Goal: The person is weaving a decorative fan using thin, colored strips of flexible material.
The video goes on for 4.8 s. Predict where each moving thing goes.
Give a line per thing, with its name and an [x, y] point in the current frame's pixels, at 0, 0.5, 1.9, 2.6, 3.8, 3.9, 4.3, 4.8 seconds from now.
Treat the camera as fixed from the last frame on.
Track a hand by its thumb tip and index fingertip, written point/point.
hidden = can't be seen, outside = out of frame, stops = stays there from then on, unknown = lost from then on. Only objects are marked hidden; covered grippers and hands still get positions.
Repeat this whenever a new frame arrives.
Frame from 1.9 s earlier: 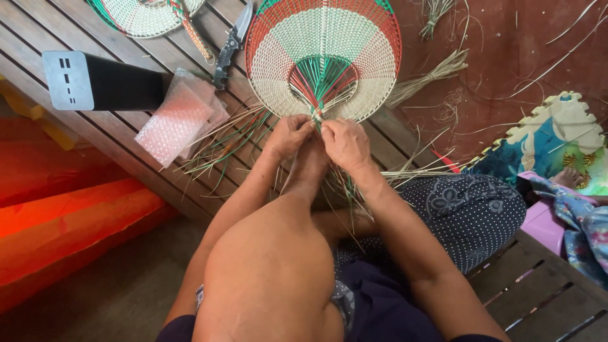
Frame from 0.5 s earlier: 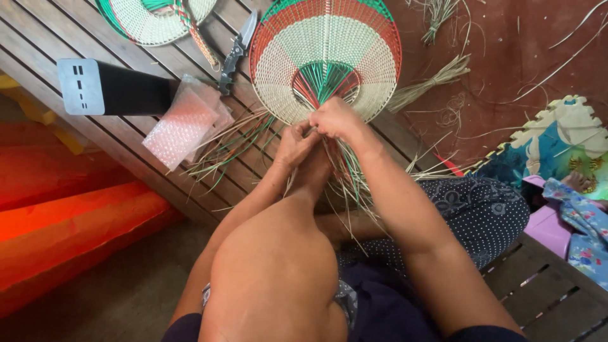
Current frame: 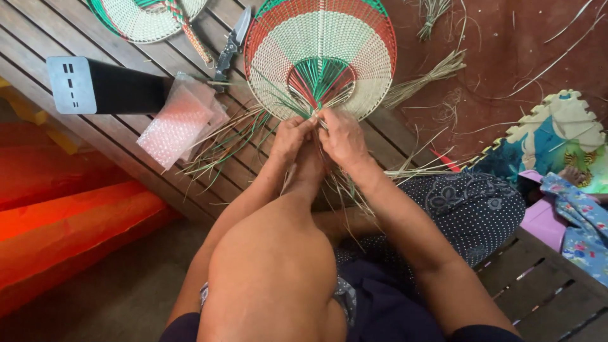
right hand: [321, 127]/[318, 117] [322, 143]/[325, 146] [323, 123]/[326, 131] [310, 157]/[311, 161] [313, 122]/[331, 124] [315, 133]/[329, 136] [339, 139]/[329, 136] [319, 135]/[321, 136]

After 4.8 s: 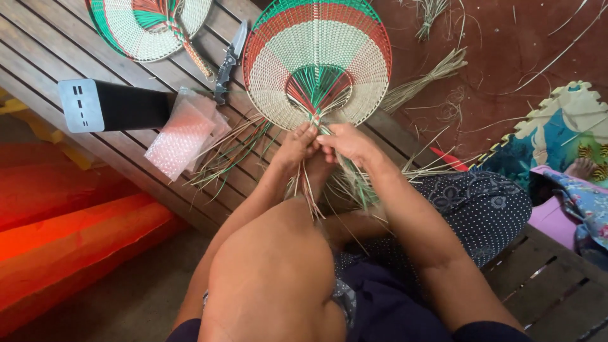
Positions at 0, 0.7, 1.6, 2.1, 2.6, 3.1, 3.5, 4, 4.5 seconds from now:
left hand: [317, 128]/[318, 128] [314, 127]/[315, 131] [308, 143]/[306, 152] [271, 189]/[271, 183] [319, 144]/[329, 116] [334, 70]/[337, 55] [298, 112]/[297, 111] [317, 142]/[310, 125] [304, 129]/[311, 119]
right hand: [318, 139]/[321, 140] [309, 122]/[316, 124] [312, 132]/[318, 136] [315, 134]/[317, 144] [315, 131]/[318, 144] [314, 134]/[318, 148] [314, 133]/[315, 141] stops

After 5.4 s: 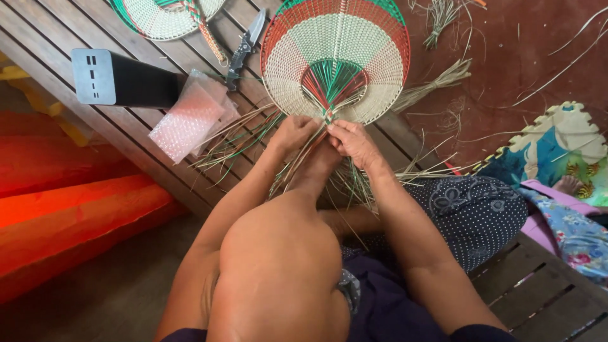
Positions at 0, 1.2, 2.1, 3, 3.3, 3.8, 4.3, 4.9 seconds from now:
left hand: [317, 123]/[318, 127] [320, 148]/[320, 152] [327, 128]/[322, 133] [324, 137]/[325, 130] [319, 137]/[319, 135] [325, 129]/[325, 132] stops
right hand: [327, 126]/[326, 129] [322, 134]/[322, 130] [319, 137]/[320, 125] [326, 136]/[326, 122] [325, 136]/[325, 128] [333, 146]/[335, 154] [397, 218]/[402, 234] [334, 137]/[333, 134]

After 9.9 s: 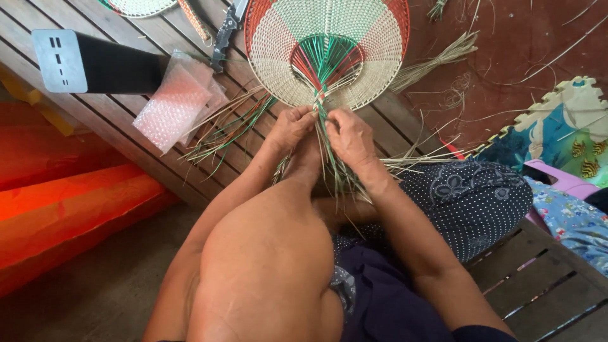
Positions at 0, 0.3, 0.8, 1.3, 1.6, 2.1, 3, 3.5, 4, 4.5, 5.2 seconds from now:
left hand: [318, 114]/[323, 114] [318, 114]/[323, 112] [318, 115]/[323, 113] [318, 115]/[323, 111] [318, 116]/[324, 111] [318, 115]/[323, 116] [318, 116]/[317, 126] [322, 116]/[324, 118] [318, 120]/[321, 115] [318, 111]/[319, 120] [321, 115]/[319, 126]
right hand: [327, 124]/[328, 118] [326, 121]/[327, 117] [325, 110]/[324, 108] [331, 123]/[331, 123] [334, 140]/[339, 145] [370, 130]/[370, 124] [336, 118]/[332, 115] [322, 126]/[322, 124] [307, 106]/[314, 118] [329, 114]/[323, 108] [327, 118]/[326, 116]

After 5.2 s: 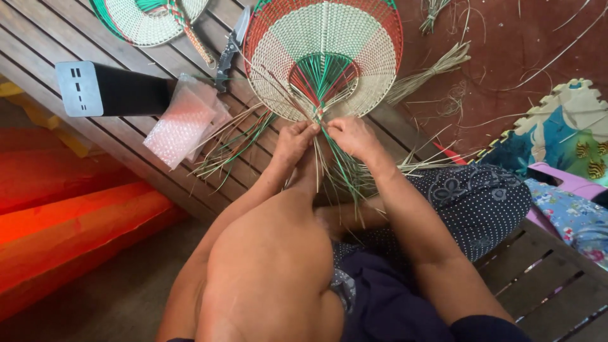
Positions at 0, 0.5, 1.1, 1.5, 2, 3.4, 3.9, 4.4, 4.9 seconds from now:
left hand: [319, 126]/[318, 137] [319, 124]/[315, 129] [325, 131]/[323, 135] [316, 128]/[314, 134] [322, 127]/[321, 124] [315, 130]/[316, 131] [316, 128]/[317, 133] [310, 141]/[306, 147] [272, 129]/[278, 119]
right hand: [325, 129]/[324, 127] [330, 141]/[336, 145] [308, 168]/[313, 171] [313, 125]/[315, 117] [324, 145]/[330, 143] [335, 116]/[335, 110] [318, 130]/[321, 129] [319, 135]/[322, 130] [316, 131]/[319, 135]

